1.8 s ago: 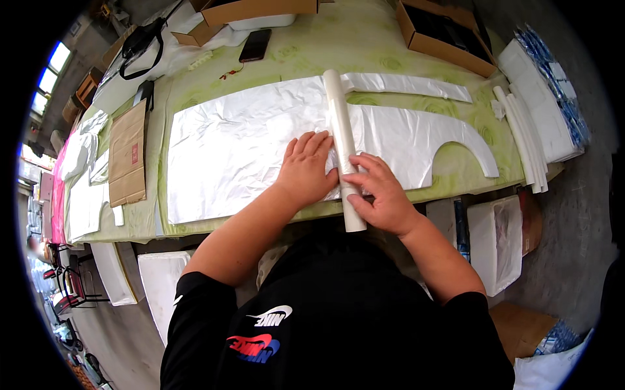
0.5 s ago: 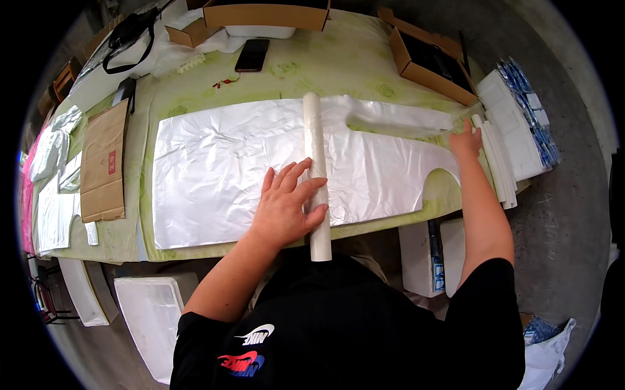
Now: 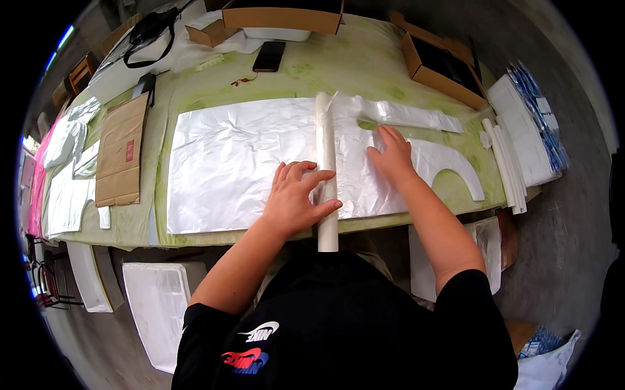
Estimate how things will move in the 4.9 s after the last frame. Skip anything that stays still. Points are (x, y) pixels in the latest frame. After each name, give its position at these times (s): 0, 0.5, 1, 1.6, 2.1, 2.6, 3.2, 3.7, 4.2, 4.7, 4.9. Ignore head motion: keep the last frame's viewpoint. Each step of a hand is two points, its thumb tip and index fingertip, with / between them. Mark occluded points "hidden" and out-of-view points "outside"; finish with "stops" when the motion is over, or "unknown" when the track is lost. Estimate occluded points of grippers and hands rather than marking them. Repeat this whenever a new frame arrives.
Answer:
white rolling tube: (326, 168) (319, 167) (294, 169) (247, 170) (243, 172) (192, 178) (202, 163) (289, 175) (291, 175) (300, 177) (307, 182)
thin white plastic apron: (298, 156) (284, 159) (260, 154) (231, 167) (230, 167) (192, 172) (202, 157) (285, 165) (284, 163) (290, 161) (293, 164)
left hand: (332, 203)/(328, 175) (289, 192)/(286, 179) (302, 178)/(299, 163) (254, 179)/(251, 151) (242, 183)/(237, 154) (202, 178)/(190, 148) (196, 144)/(211, 148) (288, 145)/(250, 130) (303, 166)/(260, 137) (298, 148)/(258, 126) (284, 120)/(254, 108)
right hand: (368, 150)/(380, 127) (303, 202)/(295, 179) (317, 221)/(309, 215) (324, 238)/(318, 233) (323, 239)/(318, 232) (323, 240)/(319, 234) (326, 236)/(321, 215) (316, 253)/(314, 204) (326, 258)/(323, 206) (339, 260)/(333, 205) (346, 261)/(338, 207)

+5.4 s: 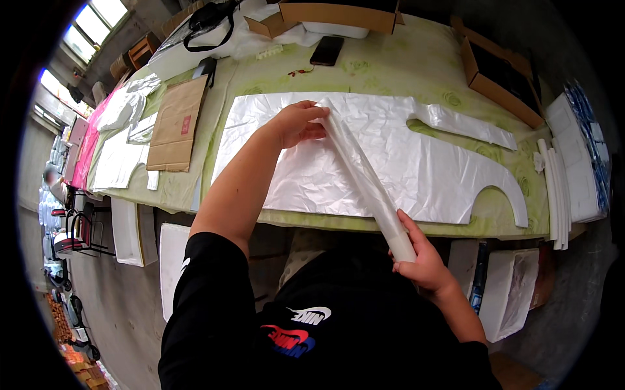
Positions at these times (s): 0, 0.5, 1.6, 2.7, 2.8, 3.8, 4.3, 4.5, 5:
white rolling tube: (369, 187) (394, 226) (380, 169) (412, 140) stops
thin white plastic apron: (354, 162) (350, 162) (354, 212) (357, 173) (357, 173) (376, 218) (381, 193) stops
left hand: (326, 110)/(324, 108) (323, 112)/(317, 111) (338, 231)/(367, 211) (347, 199)/(336, 158) (349, 198)/(339, 157) (352, 224)/(370, 213) (365, 196)/(364, 179) (367, 196)/(366, 167) (373, 229)/(383, 194)
right hand: (396, 267)/(396, 213) (427, 308)/(427, 265) (435, 210)/(437, 180) (369, 180)/(374, 180) (368, 181)/(374, 180) (395, 229)/(390, 216) (389, 204)/(396, 205) (389, 200)/(398, 202) (390, 198)/(396, 171)

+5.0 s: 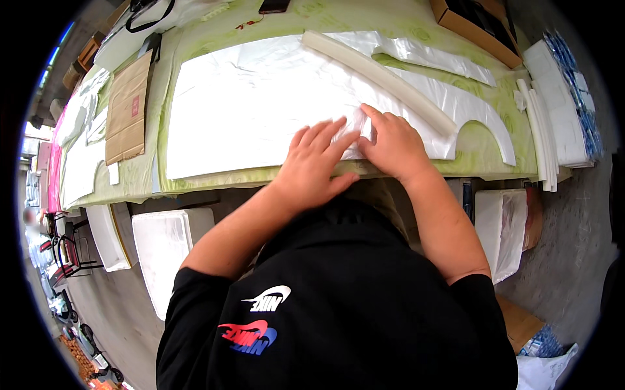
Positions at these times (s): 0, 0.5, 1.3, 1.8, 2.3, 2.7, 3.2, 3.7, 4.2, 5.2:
white rolling tube: (383, 77) (383, 77) (383, 77) (383, 77) (383, 77) (383, 77) (383, 77) (383, 77) (383, 77) (450, 75)
thin white plastic apron: (353, 132) (309, 193) (183, 220) (196, 226) (196, 227) (195, 227) (198, 234) (198, 234) hidden hidden
left hand: (349, 174)/(354, 134) (312, 189)/(320, 178) (178, 223)/(179, 217) (191, 222)/(190, 218) (203, 224)/(194, 217) (206, 228)/(195, 221) (197, 245)/(200, 241) (202, 251)/(206, 248) (179, 245)/(180, 242) (252, 113)/(239, 91)
right hand: (362, 139)/(365, 109) (319, 190)/(315, 160) (287, 178)/(284, 171) (288, 180)/(286, 173) (286, 180)/(283, 174) (288, 185)/(284, 177) (291, 186)/(287, 179) (286, 185)/(282, 180) (309, 190)/(306, 182) (456, 142)/(467, 113)

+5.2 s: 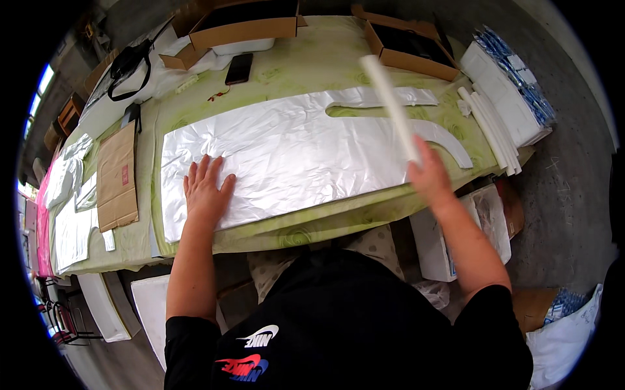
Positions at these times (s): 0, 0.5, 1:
white rolling tube: (394, 109) (391, 111) (363, 139)
right hand: (412, 165)/(415, 137) (405, 172)/(409, 145) (397, 197)/(408, 169)

